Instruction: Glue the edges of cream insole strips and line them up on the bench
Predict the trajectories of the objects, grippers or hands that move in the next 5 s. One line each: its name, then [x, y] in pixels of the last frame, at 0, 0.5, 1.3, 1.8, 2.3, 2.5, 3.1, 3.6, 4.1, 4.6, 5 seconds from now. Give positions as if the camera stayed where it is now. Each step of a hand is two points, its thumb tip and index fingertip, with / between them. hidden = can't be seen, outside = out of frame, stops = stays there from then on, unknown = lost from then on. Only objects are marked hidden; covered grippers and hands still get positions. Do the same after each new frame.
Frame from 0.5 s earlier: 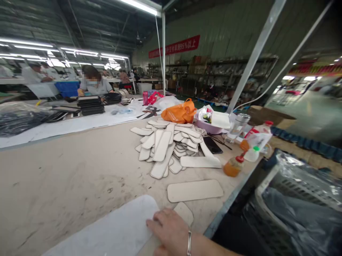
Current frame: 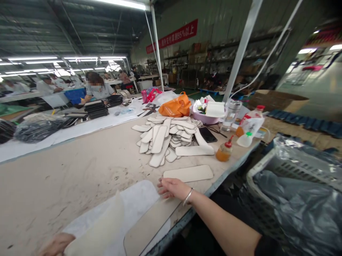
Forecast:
cream insole strip: hidden [139, 239] [157, 218] [158, 216] [158, 215] [159, 216] [159, 216] [156, 218] [158, 215] stops
right hand: [160, 181]/[157, 182] [166, 194]/[166, 198] [180, 193]/[178, 188] stops

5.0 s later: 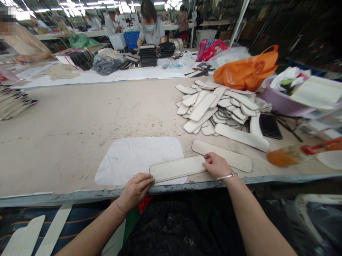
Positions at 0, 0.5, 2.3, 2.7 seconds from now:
left hand: [150, 185]/[156, 181] [152, 172]/[152, 167] [152, 167]/[149, 164] [153, 167]/[150, 164]
right hand: [205, 164]/[204, 159] [206, 164]/[204, 158] [204, 159]/[207, 156] [179, 186]/[182, 162]

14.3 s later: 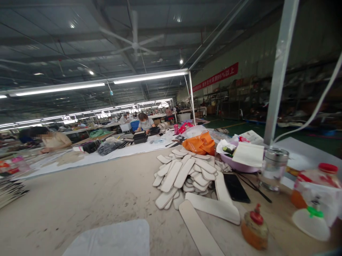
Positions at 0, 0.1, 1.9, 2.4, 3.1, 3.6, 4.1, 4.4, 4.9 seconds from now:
stack of cream insole strips: hidden hidden hidden outside [154, 233] [191, 229] [212, 223] [208, 226] [208, 226]
amber glue bottle with red nozzle: [255, 230] [255, 230] [255, 230] [255, 230] [255, 230] [255, 225] [274, 223] [263, 220] [250, 217]

